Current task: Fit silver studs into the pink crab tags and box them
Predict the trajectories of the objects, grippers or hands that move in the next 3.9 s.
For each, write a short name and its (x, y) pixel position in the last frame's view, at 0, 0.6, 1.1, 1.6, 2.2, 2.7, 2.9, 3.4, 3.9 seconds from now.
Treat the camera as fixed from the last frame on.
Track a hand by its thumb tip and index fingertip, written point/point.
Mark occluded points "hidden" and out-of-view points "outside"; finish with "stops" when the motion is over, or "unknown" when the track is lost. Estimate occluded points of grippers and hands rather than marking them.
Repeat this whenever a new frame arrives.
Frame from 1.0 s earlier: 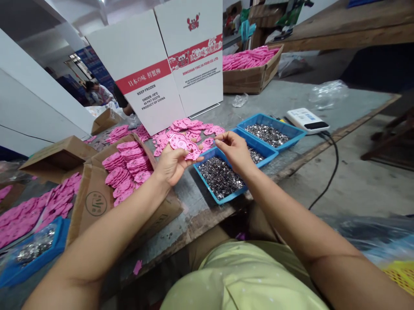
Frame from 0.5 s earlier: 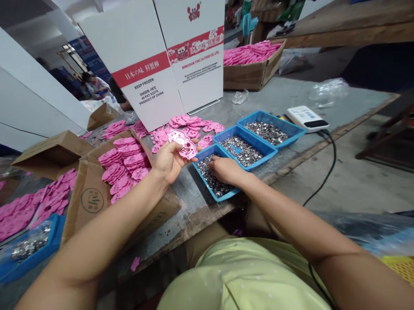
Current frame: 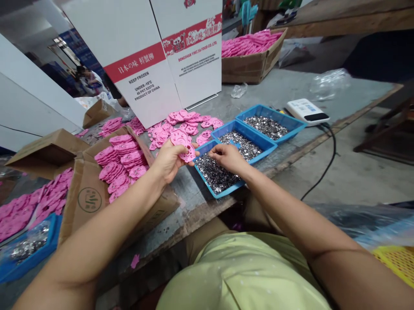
small silver stud: hidden hidden hidden hidden hidden (238, 141) (235, 136) (195, 147) (191, 146)
left hand: (192, 151)/(190, 141) (205, 154)/(192, 142) (206, 152)/(193, 142) (203, 150)/(192, 143) (200, 153)/(189, 145) stops
right hand: (209, 155)/(210, 159) (205, 148)/(212, 154) (219, 146)/(217, 147) (238, 151)/(236, 149) (237, 146)/(234, 147) (238, 142)/(237, 144) (234, 138)/(235, 139) (194, 149)/(202, 150) (190, 148)/(193, 147)

